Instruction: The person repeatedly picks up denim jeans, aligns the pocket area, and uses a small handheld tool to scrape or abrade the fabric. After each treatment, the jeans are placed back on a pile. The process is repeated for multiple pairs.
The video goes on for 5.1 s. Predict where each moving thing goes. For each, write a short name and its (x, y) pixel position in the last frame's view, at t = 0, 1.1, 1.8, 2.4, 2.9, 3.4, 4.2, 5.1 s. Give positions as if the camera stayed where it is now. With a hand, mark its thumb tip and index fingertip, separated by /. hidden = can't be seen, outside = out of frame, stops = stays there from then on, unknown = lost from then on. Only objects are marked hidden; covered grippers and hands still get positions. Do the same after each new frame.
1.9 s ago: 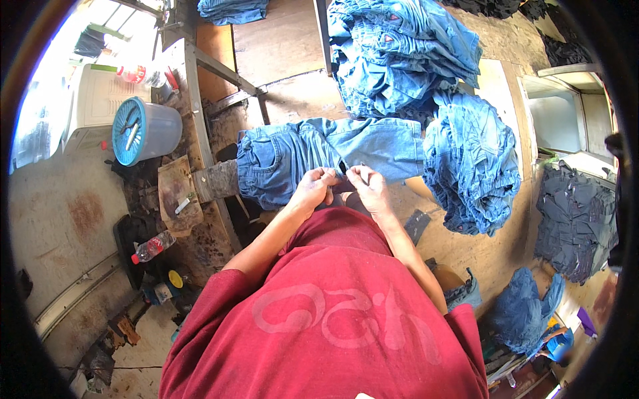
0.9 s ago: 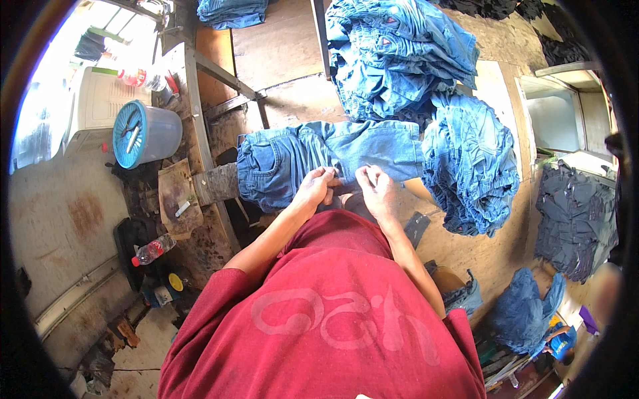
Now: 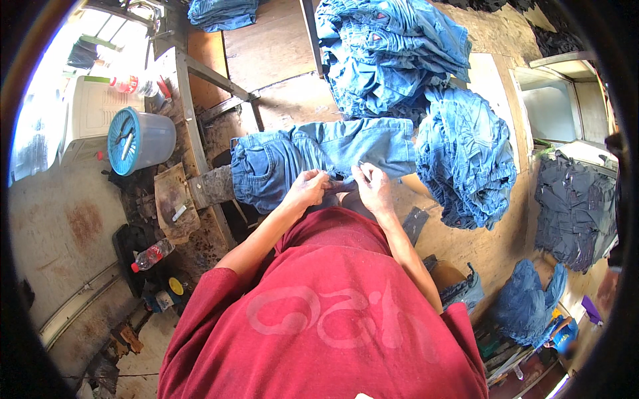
small handheld scraping blade: (361, 168) (362, 171) hidden hidden hidden (345, 171) (332, 185) (356, 165)
left hand: (329, 173)/(329, 177) (331, 175)/(329, 181) (341, 178)/(338, 181) (334, 181)/(332, 180) (333, 185)/(332, 187) (311, 194)/(328, 160) stops
right hand: (354, 167)/(363, 179) (356, 168)/(363, 180) (345, 171)/(353, 182) (342, 173)/(346, 178) (352, 170)/(357, 179) (348, 181)/(351, 176) (333, 197)/(332, 192) (349, 169)/(356, 173)

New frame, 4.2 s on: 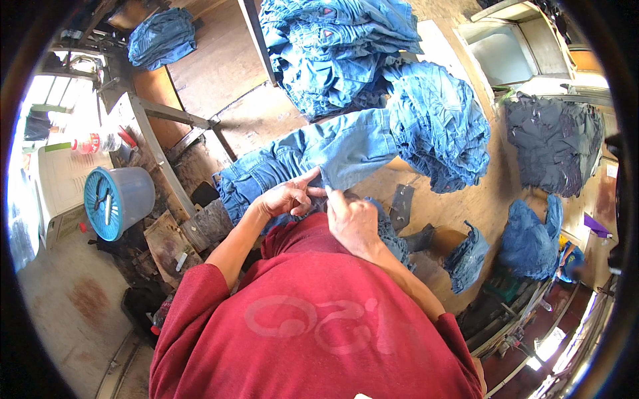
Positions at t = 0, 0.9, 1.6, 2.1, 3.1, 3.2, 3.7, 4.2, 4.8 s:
blue denim jeans: (305, 158) (305, 158) (312, 164) (314, 162) (379, 110) (376, 102) (331, 135) (325, 155) (288, 179)
small handheld scraping blade: (329, 190) (346, 163) hidden hidden (408, 173) (397, 174) (331, 179) (360, 162) (389, 147)
left hand: (305, 203)/(321, 168) (306, 202)/(318, 167) (232, 152)/(230, 160) (284, 220)/(252, 227) (386, 108)/(398, 109) (368, 88)/(381, 84) (258, 132)/(270, 122) (288, 224)/(287, 214) (287, 125)/(282, 114)
right hand: (333, 200)/(331, 196) (341, 169)/(348, 171) (385, 156)/(391, 159) (401, 121)/(402, 128) (384, 175)/(400, 172) (375, 169)/(391, 163) (338, 188)/(343, 185) (316, 211)/(324, 203) (369, 161)/(385, 155)

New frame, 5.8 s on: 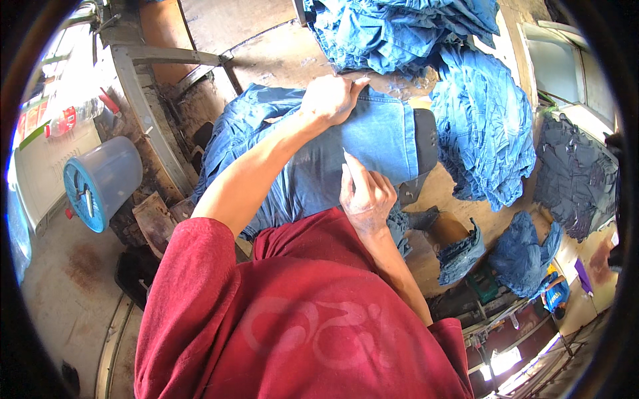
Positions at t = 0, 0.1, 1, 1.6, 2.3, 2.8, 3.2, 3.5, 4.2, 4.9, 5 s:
small handheld scraping blade: (345, 153) (343, 153) (344, 155) (350, 174) (350, 172) (352, 177) (353, 183) (351, 172) (355, 176) (355, 174) (347, 162)
right hand: (349, 167)/(350, 156) (347, 164)/(346, 153) (346, 166)/(345, 154) (353, 186)/(352, 177) (353, 184)/(353, 175) (355, 188)/(353, 177) (356, 190)/(355, 181) (355, 182)/(354, 174) (358, 184)/(357, 177) (358, 182)/(357, 174) (352, 172)/(350, 165)

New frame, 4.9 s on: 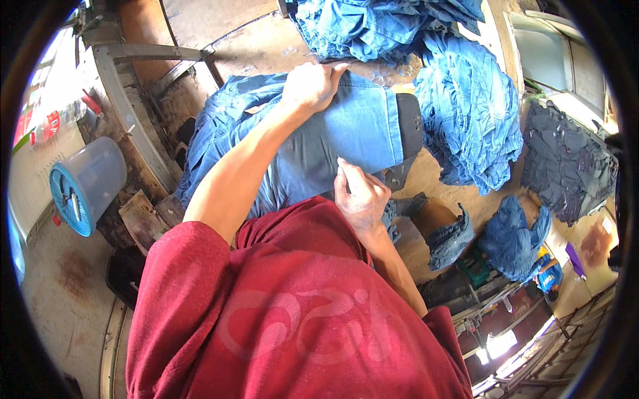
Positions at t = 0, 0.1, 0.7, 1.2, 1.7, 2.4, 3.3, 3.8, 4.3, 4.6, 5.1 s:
blue denim jeans: (300, 148) (299, 148) (299, 149) (297, 148) (284, 147) (284, 141) (283, 147) (285, 145) (284, 143) (290, 148) (292, 152)
small handheld scraping blade: (339, 161) (331, 150) (336, 169) (362, 167) (343, 153) (344, 143) (363, 141) (364, 145) (364, 149) (365, 152) (372, 154)
left hand: (346, 68)/(326, 81) (347, 69)/(326, 82) (347, 68)/(325, 82) (334, 70)/(319, 64) (309, 182)/(313, 156) (305, 164)/(303, 158) (317, 166)/(331, 149) (311, 177)/(332, 134) (319, 169)/(332, 130) (337, 171)/(335, 162) (328, 166)/(331, 172)
right hand: (342, 169)/(341, 161) (336, 160)/(334, 152) (338, 178)/(338, 170) (357, 176)/(367, 164) (355, 141)/(356, 142) (326, 155)/(329, 155) (345, 150)/(344, 148) (342, 149)/(346, 144) (350, 149)/(349, 147) (353, 153)/(361, 161) (361, 155)/(363, 162)

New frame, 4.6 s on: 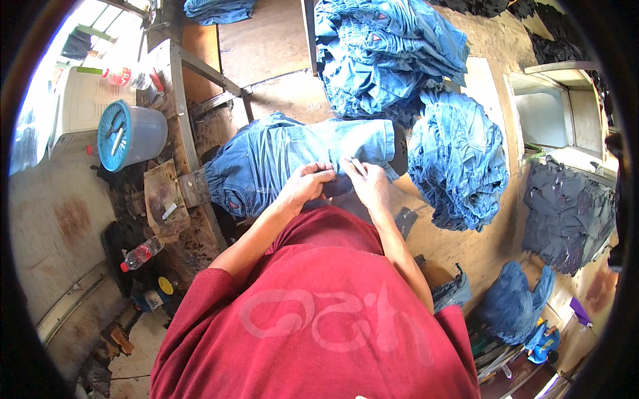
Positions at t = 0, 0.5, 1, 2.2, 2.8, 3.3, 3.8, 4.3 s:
small handheld scraping blade: (357, 166) (363, 166) hidden (367, 177) (365, 175) (365, 177) (367, 178) (381, 168)
left hand: (332, 173)/(333, 170) (326, 167)/(328, 175) (330, 170)/(330, 175) (328, 166)/(329, 173) (335, 175)/(333, 179) (334, 176)/(331, 181) (332, 174)/(331, 180) (323, 185)/(330, 155)
right hand: (347, 163)/(355, 176) (353, 164)/(356, 174) (337, 175)/(339, 177) (351, 172)/(356, 183) (354, 169)/(355, 180) (355, 172)/(355, 178) (356, 174)/(357, 180) (376, 172)/(380, 172)

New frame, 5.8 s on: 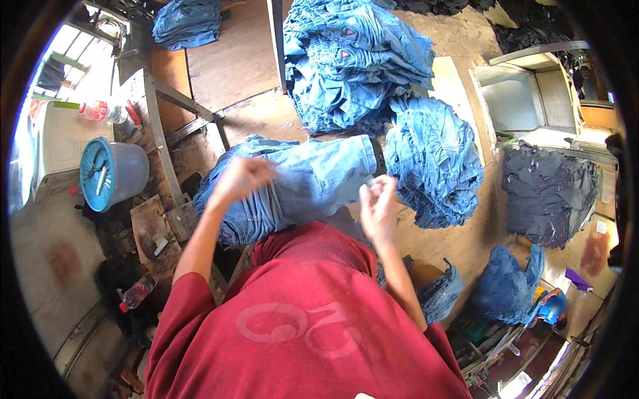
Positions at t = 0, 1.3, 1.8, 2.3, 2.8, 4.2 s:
blue denim jeans: (288, 182) (348, 167) (499, 67) (390, 41) stops
blue denim jeans: (435, 155) (435, 155) (435, 155) (435, 155) (432, 145) (309, 182)
left hand: (264, 178)/(269, 165) (266, 165)/(258, 166) outside/(437, 6) outside (415, 156)/(403, 152) (249, 174)/(252, 175)
right hand: (362, 187)/(373, 180) (450, 136)/(448, 143) unknown

